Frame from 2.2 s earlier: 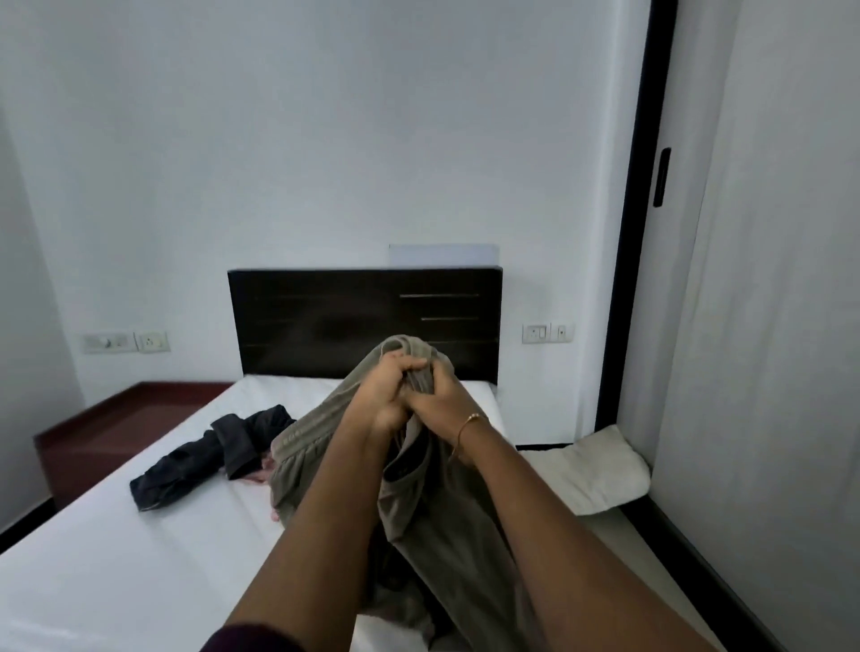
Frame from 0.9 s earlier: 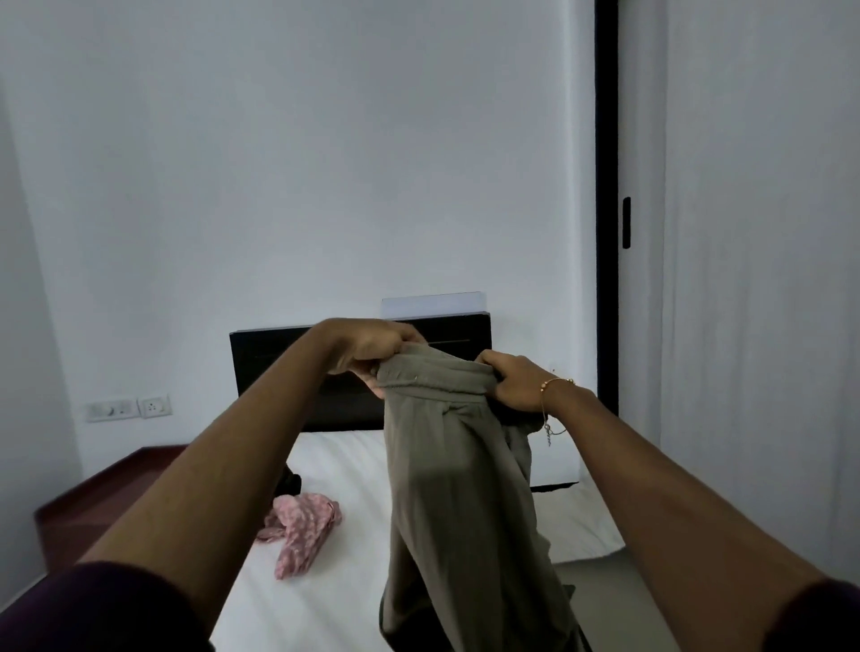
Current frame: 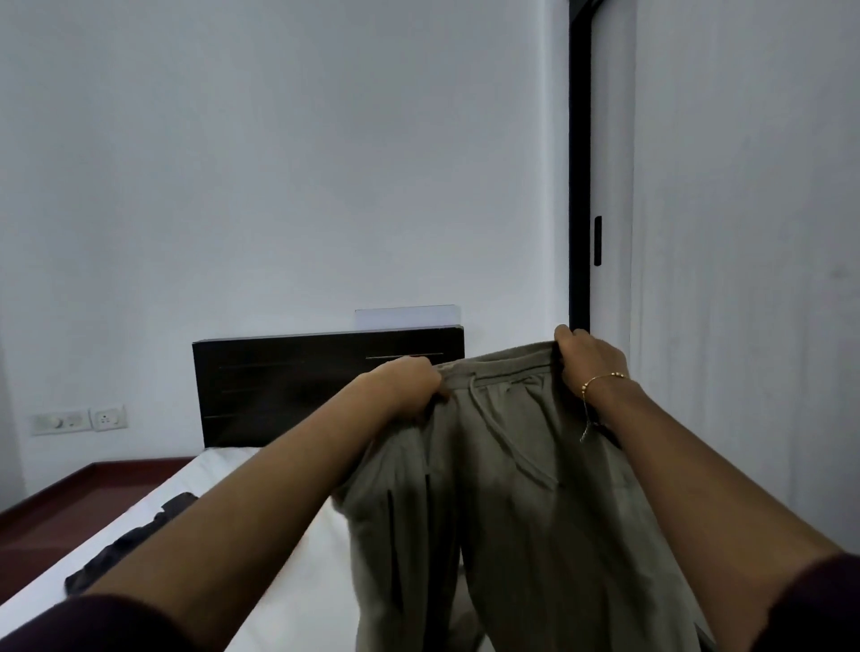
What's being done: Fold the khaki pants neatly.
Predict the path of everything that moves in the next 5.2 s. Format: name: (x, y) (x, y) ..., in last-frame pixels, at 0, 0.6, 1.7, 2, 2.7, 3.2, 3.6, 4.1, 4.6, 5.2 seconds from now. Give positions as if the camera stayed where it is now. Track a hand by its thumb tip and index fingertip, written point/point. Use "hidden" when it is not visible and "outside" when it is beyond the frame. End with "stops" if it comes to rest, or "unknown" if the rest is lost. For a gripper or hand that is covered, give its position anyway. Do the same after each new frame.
khaki pants: (504, 491) (468, 483) (328, 618) (302, 587) outside outside outside outside outside outside
pink patterned garment: (259, 543) (259, 543) (259, 543) (259, 543) (259, 543) (259, 543) (259, 543) (259, 543) (259, 543) (276, 517)
left hand: (403, 399)/(428, 394) (420, 340)/(419, 338) (240, 446)/(259, 437) (12, 569)/(40, 536) outside outside outside/(23, 649) outside (180, 604)/(172, 600) (206, 633)/(194, 603)
right hand: (562, 359)/(553, 339) (471, 391)/(459, 356) (264, 477)/(280, 439) outside/(204, 589) outside outside (242, 648)/(232, 639) (232, 603)/(240, 599) (235, 605)/(237, 599) (254, 589)/(255, 570)

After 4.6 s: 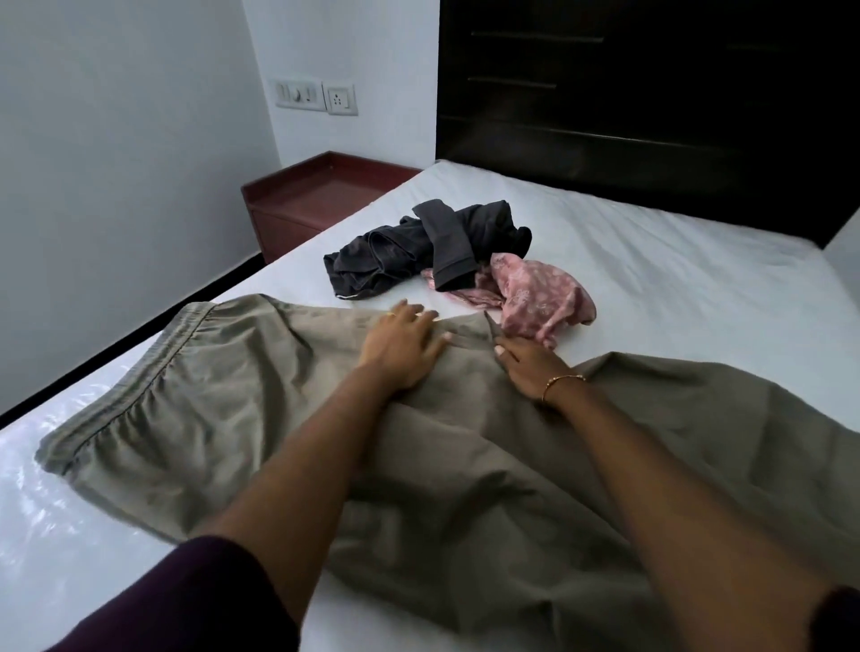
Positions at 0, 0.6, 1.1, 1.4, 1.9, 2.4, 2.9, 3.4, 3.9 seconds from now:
khaki pants: (484, 457) (483, 468) (469, 453) (479, 451) (513, 474) (498, 468) (508, 464) (488, 461) (504, 466)
pink patterned garment: (533, 294) (543, 269) (537, 267) stops
left hand: (437, 333)/(422, 320) (457, 370)/(442, 331) (567, 426)/(563, 398) (647, 488)/(652, 455) (697, 449)/(700, 440) (718, 481)/(688, 431) (834, 557)/(811, 502) (597, 387)/(578, 377) (619, 374)/(622, 383)
right hand: (479, 348)/(476, 340) (492, 336)/(490, 315) (619, 436)/(618, 430) (726, 533)/(742, 506) outside outside outside (786, 487)/(813, 484) outside/(831, 417)

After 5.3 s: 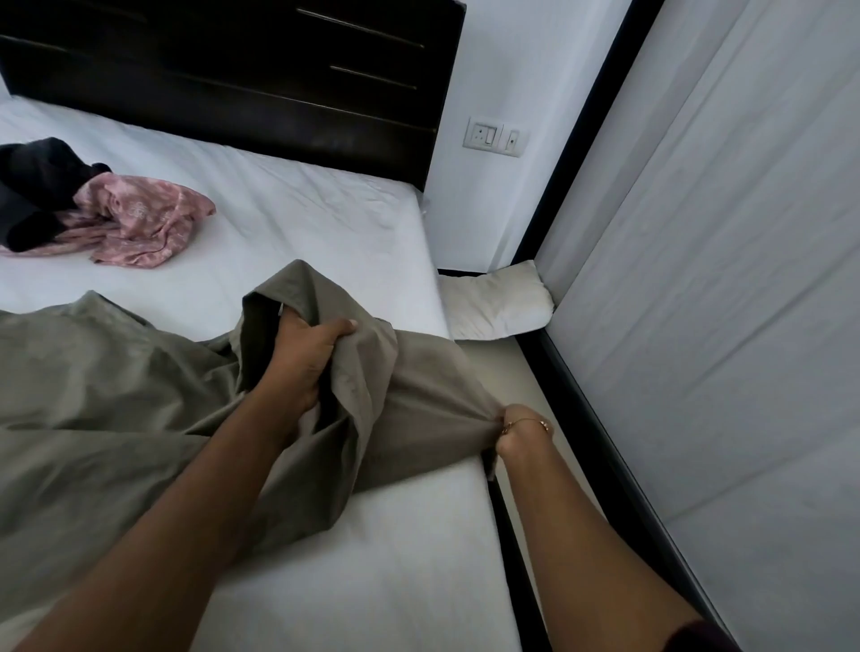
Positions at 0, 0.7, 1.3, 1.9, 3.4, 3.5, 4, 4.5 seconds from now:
khaki pants: (175, 423) (170, 446) (202, 435) (181, 450) (181, 446) (187, 433) (194, 421) (169, 393)
left hand: (346, 319)/(315, 300) (388, 387)/(385, 354) (445, 455)/(446, 406) (417, 500)/(429, 425) (38, 277)/(47, 261) (20, 246)/(29, 224) (81, 269)/(82, 245) outside
right hand: (479, 421)/(477, 426) (331, 320)/(334, 292) (529, 402)/(518, 394) (513, 467)/(509, 471) (258, 320)/(263, 328) (251, 312)/(262, 326) (296, 316)/(291, 306) (232, 416)/(257, 385)

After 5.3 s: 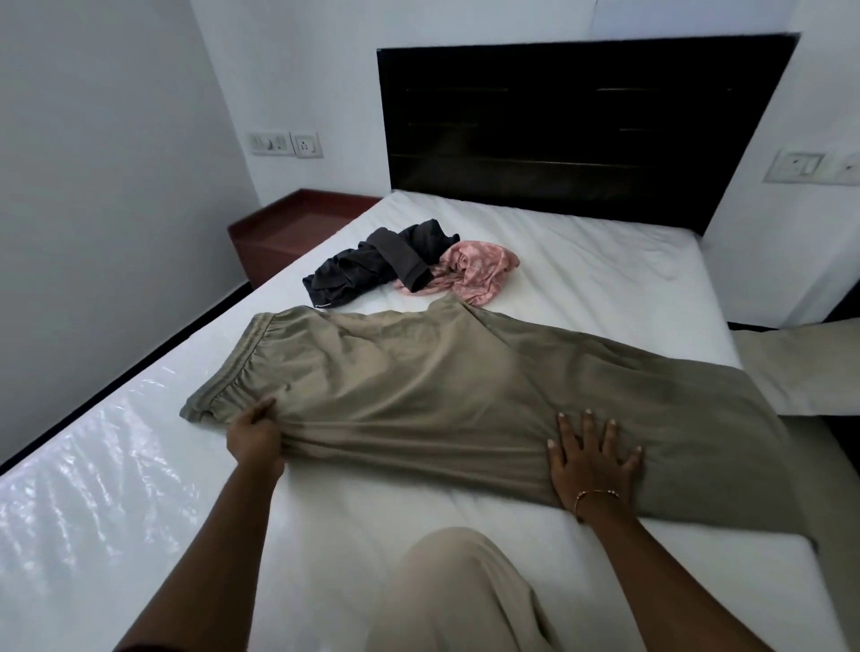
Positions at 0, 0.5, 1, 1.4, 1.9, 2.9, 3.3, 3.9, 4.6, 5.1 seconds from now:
khaki pants: (470, 403) (442, 409) (432, 407) (435, 407) (433, 428) (400, 435) (400, 437) (401, 449) (402, 447) (397, 438)
left hand: (259, 435)/(263, 404) (194, 423)/(181, 410) (219, 432)/(199, 412) (274, 398)/(220, 381) (405, 398)/(386, 359) (401, 411)/(378, 368) (325, 359)/(342, 371) (278, 323)/(277, 332) (243, 332)/(241, 319) (356, 365)/(310, 345)

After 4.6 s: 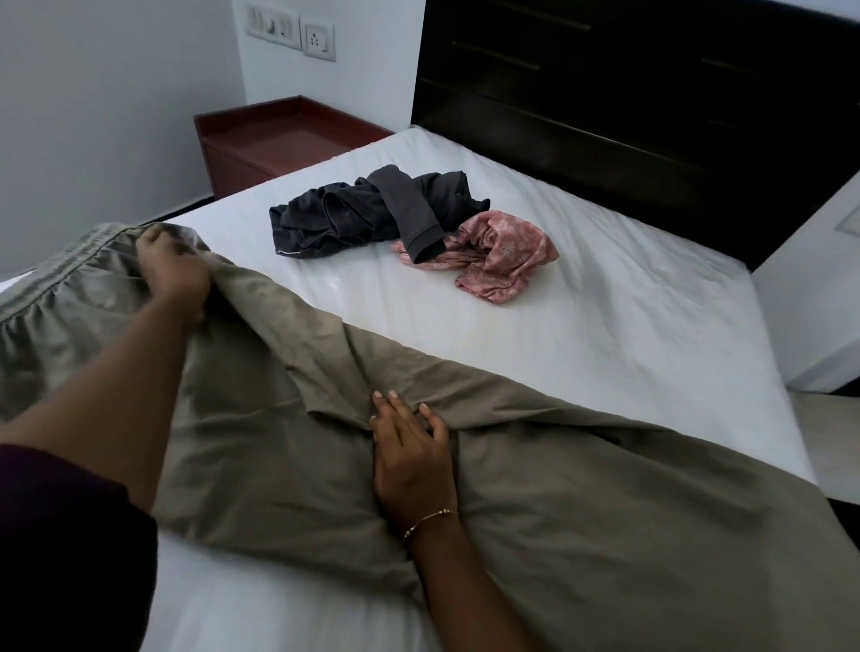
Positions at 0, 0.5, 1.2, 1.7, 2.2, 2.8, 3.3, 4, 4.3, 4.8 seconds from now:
khaki pants: (356, 457) (352, 449) (360, 446) (378, 466) (400, 471) (392, 477) (411, 483) (405, 472) (407, 473) (402, 462)
left hand: (169, 261)/(171, 240) (317, 343)/(260, 300) (451, 413)/(428, 394) (507, 405)/(523, 392) (565, 448)/(599, 433) (548, 424)/(576, 418) (546, 427)/(580, 420) (565, 446)/(597, 434) (567, 450)/(594, 437) (626, 498)/(623, 437)
right hand: (363, 437)/(351, 424) (369, 427)/(360, 407) (468, 419)/(460, 419) (585, 422)/(571, 407) (657, 484)/(647, 453) (603, 451)/(621, 451) (745, 482)/(793, 473) (750, 488)/(723, 478) (793, 525)/(772, 521) unknown

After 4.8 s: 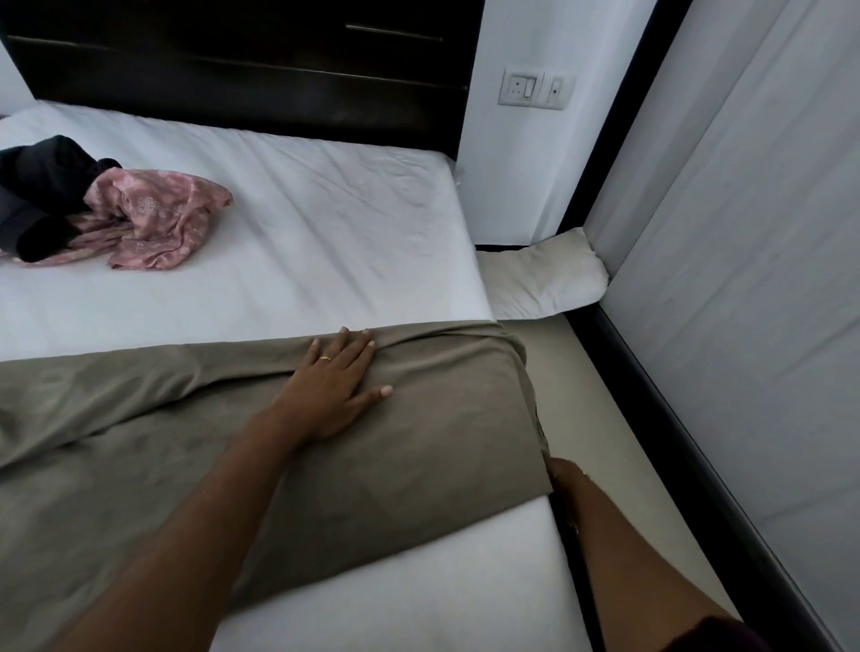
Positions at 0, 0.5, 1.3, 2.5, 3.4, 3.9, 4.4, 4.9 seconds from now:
khaki pants: (170, 475) (173, 468) (206, 454) (165, 471) (154, 469) (118, 476) (91, 482) (28, 516)
left hand: (368, 388)/(359, 339) (373, 399)/(359, 340) (378, 395)/(368, 343) (399, 356)/(408, 334) (380, 399)/(395, 376) (379, 437)/(352, 374) (427, 496)/(403, 410) (301, 357)/(334, 383)

